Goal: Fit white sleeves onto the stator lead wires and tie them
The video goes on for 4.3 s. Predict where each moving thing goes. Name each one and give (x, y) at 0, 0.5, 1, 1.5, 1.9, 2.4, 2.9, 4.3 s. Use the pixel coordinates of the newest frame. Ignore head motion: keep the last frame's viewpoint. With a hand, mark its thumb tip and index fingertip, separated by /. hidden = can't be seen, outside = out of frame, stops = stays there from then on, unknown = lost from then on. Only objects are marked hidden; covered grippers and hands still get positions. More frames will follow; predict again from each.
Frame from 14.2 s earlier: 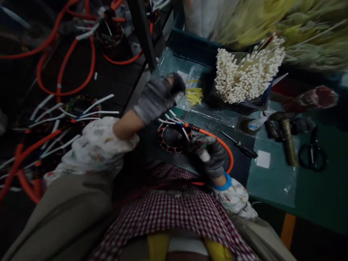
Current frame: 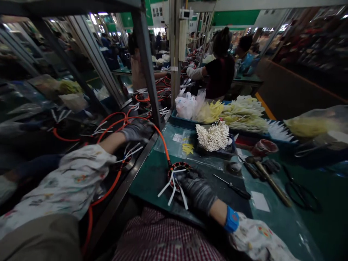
wound stator with orange cable: (179, 176) (193, 182) (171, 175) (172, 176) (178, 171) (179, 174) (188, 176) (180, 171)
right hand: (176, 196)/(172, 178) (196, 197)/(188, 192) (177, 171)/(174, 171) (180, 199)/(184, 177) unknown

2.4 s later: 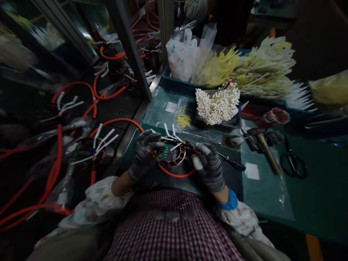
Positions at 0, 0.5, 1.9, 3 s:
wound stator with orange cable: (173, 152) (183, 155) (173, 151) (170, 153)
left hand: (163, 149)/(162, 147) (189, 156)/(190, 156) (183, 147)/(179, 147) (170, 98)/(167, 98)
right hand: (194, 156)/(195, 145) (195, 163)/(194, 160) (183, 153)/(180, 149) (182, 154)/(182, 151)

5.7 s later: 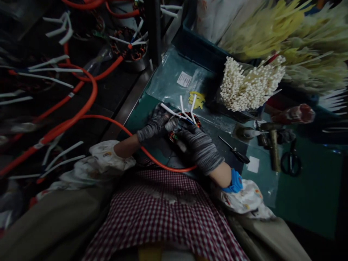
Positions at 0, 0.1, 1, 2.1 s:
wound stator with orange cable: (182, 129) (183, 130) (188, 146) (194, 144)
right hand: (175, 140)/(172, 132) (177, 142)/(173, 135) (182, 161)/(176, 154) (190, 164)/(192, 150)

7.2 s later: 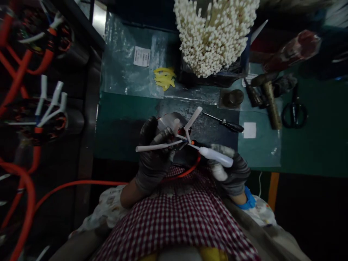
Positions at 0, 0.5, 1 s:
wound stator with orange cable: (174, 134) (170, 133) (164, 134)
small white glue bottle: (216, 156) (225, 128) (234, 96)
left hand: (176, 147)/(170, 130) (175, 147)/(164, 130) (171, 153)/(156, 133)
right hand: (206, 155)/(207, 146) (229, 110)/(267, 79) (170, 147)/(175, 114)

